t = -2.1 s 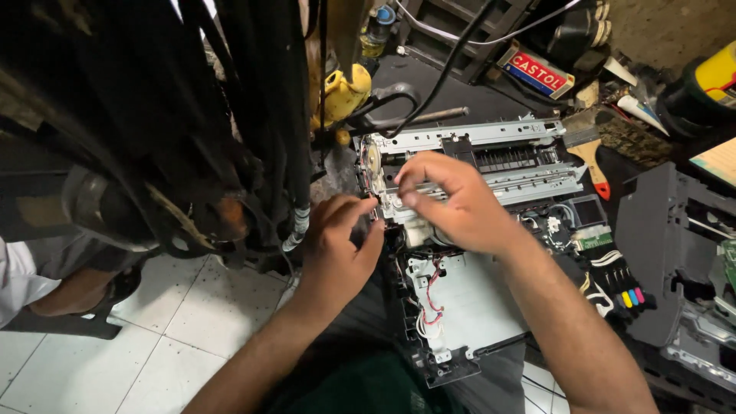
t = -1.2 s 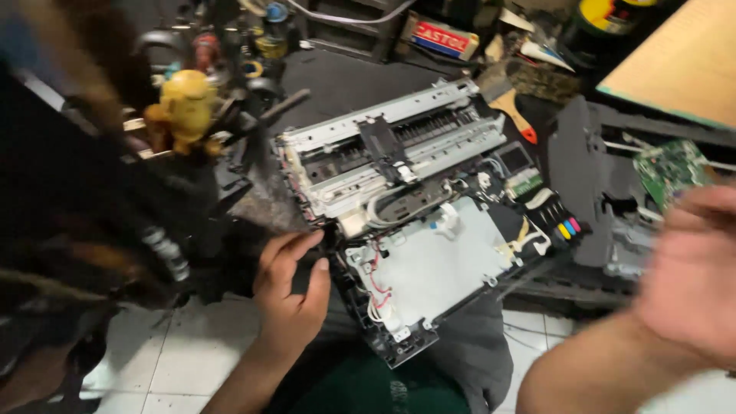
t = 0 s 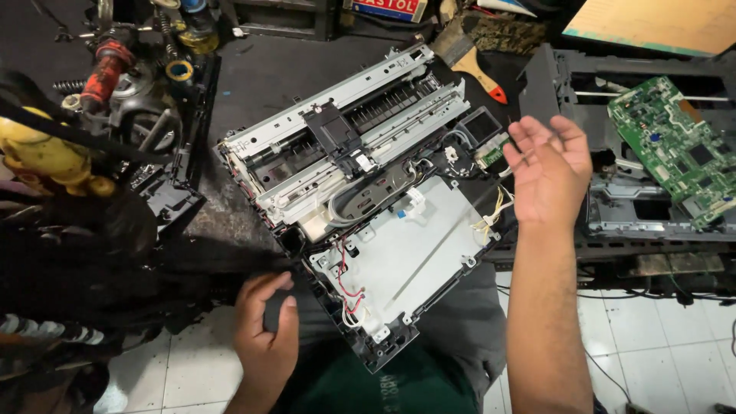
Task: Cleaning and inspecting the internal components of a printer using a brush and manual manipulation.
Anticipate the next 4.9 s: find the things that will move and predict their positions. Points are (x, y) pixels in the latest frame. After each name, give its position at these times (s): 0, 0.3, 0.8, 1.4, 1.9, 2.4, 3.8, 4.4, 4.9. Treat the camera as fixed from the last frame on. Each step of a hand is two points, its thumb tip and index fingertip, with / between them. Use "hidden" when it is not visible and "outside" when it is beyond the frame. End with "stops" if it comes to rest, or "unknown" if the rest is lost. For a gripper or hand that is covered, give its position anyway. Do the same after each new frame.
open printer chassis: (370, 195) (370, 195) (373, 196) (371, 193) (376, 178) (374, 180) (379, 171) stops
black multi-bit screwdriver with red band: hidden hidden hidden hidden (534, 180) (534, 180) (534, 180) (534, 180) (509, 173)
black printer carriage: (335, 133) (335, 133) (330, 137) (319, 141) (309, 142) (317, 151) (296, 190) stops
left hand: (287, 297)/(286, 275) (287, 299)/(286, 275) (289, 291)/(302, 294) (323, 297)/(326, 300) (356, 293)/(355, 307) (377, 293)/(380, 308) (332, 313)/(339, 299) (342, 293)/(350, 292) (333, 287)/(347, 298)
right hand: (534, 138)/(552, 123) (537, 146)/(554, 120) (522, 260)/(555, 230) (521, 248)/(513, 211) (533, 196)/(507, 165) (526, 175)/(525, 145) (479, 199)/(467, 142) (529, 212)/(551, 179) (501, 187)/(518, 149)

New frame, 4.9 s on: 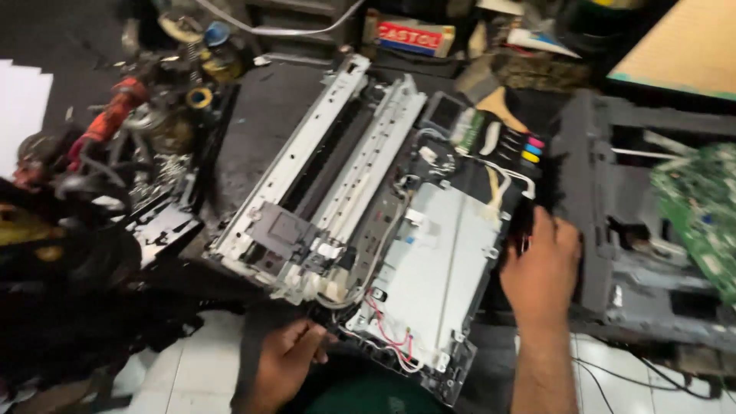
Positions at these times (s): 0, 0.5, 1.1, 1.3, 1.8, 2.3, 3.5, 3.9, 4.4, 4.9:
black multi-bit screwdriver with red band: (523, 236) (521, 257) (502, 312) (482, 310) (440, 303) (428, 289) (421, 278) (441, 329) (444, 331) (460, 331)
left hand: (319, 328)/(332, 342) (321, 330)/(330, 339) (410, 380)/(427, 343) (441, 394)/(452, 307) (423, 348)/(439, 287) (411, 329)/(424, 272) (418, 335)/(433, 258) (420, 372)/(451, 299) (416, 363)/(446, 302) (411, 325)/(400, 315)
right hand: (513, 249)/(537, 210) (515, 255)/(522, 264) (505, 340)/(509, 283) (485, 338)/(490, 278) (456, 329)/(470, 273) (517, 246)/(538, 212) (434, 362)/(421, 306) (426, 357)/(441, 271) (440, 357)/(436, 296) (452, 340)/(483, 290)

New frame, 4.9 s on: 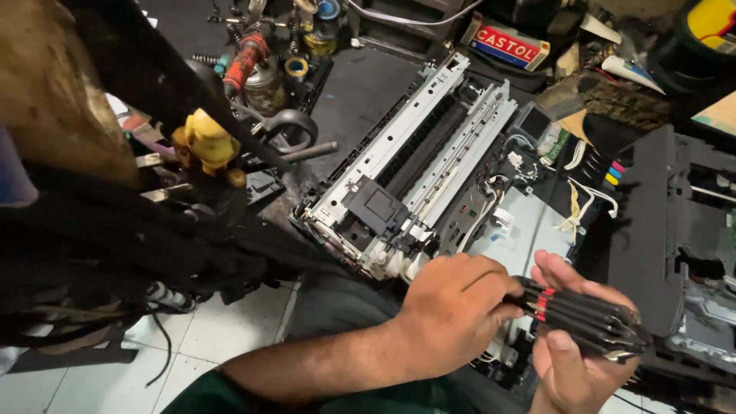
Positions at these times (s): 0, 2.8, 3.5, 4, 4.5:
left hand: (529, 305)/(513, 295) (341, 337)/(343, 291) (360, 257)/(368, 224) (368, 278)/(383, 256) (357, 292)/(372, 275)
right hand: (555, 328)/(586, 287) (599, 270)/(640, 251) (554, 240)/(562, 234) (546, 228)/(545, 243) (563, 178)/(574, 187)

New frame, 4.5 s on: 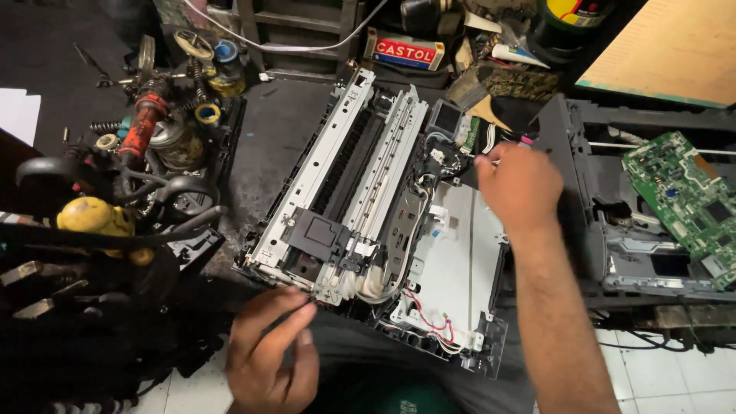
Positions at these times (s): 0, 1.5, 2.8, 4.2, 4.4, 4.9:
wooden paintbrush with red-tipped handle: (478, 103) (484, 81) (420, 72) (499, 29) (493, 77) (460, 135)
left hand: (301, 327)/(311, 307) (269, 344)/(231, 319) (303, 346)/(315, 329) stops
right hand: (478, 163)/(490, 168) (498, 88)/(494, 81) (440, 86)/(415, 87) (501, 57)/(508, 12) (500, 77)/(497, 42) (459, 164)/(444, 140)

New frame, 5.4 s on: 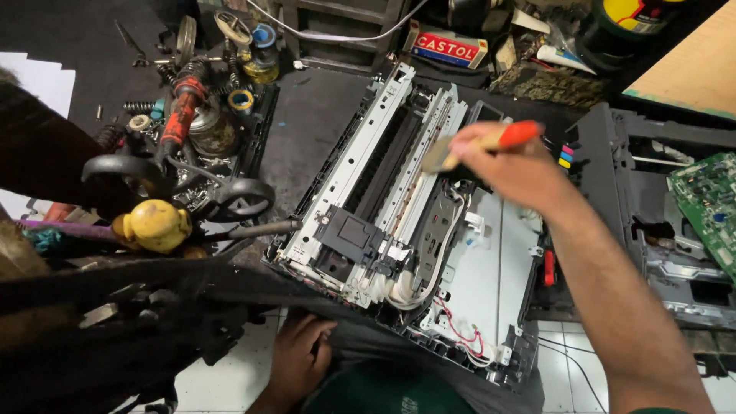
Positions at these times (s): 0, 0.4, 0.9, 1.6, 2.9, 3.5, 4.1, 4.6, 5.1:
wooden paintbrush with red-tipped handle: (477, 144) (474, 148) (481, 103) (385, 121) (429, 129) (438, 124) (395, 224) (368, 180) (423, 135)
black printer carriage: (352, 236) (352, 236) (352, 236) (352, 236) (352, 236) (352, 236) (352, 241) (379, 191) (404, 146)
right hand: (457, 159)/(446, 170) (455, 162)/(444, 174) (457, 113)/(445, 112) (361, 130)/(346, 145) (413, 150)/(404, 152) (419, 133)/(414, 143) (395, 239)/(386, 218) (370, 200)/(373, 201) (394, 139)/(395, 147)

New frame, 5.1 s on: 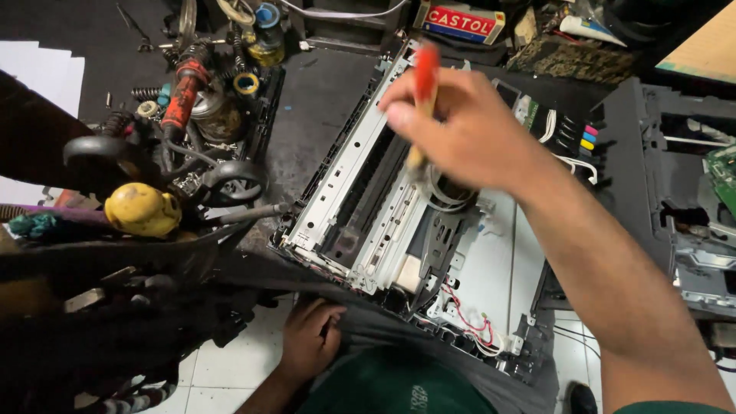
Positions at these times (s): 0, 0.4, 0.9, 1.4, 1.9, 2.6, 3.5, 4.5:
wooden paintbrush with red-tipped handle: (423, 113) (394, 159) (402, 238) (426, 191) (425, 274) (673, 191) (601, 216) (603, 210)
black printer carriage: (411, 125) (430, 91) stops
left hand: (332, 323)/(344, 311) (331, 325)/(344, 312) (334, 322)/(346, 311) (332, 325)/(346, 311) (332, 322)/(345, 311) (330, 321)/(344, 309) (391, 317)/(401, 333) (397, 326)/(386, 337)
right hand: (393, 118)/(394, 126) (385, 155)/(392, 166) (379, 243)/(384, 244) (394, 209)/(396, 222) (410, 273)/(415, 271) (734, 139)/(692, 179) (590, 185)/(618, 133) (629, 122)/(626, 75)

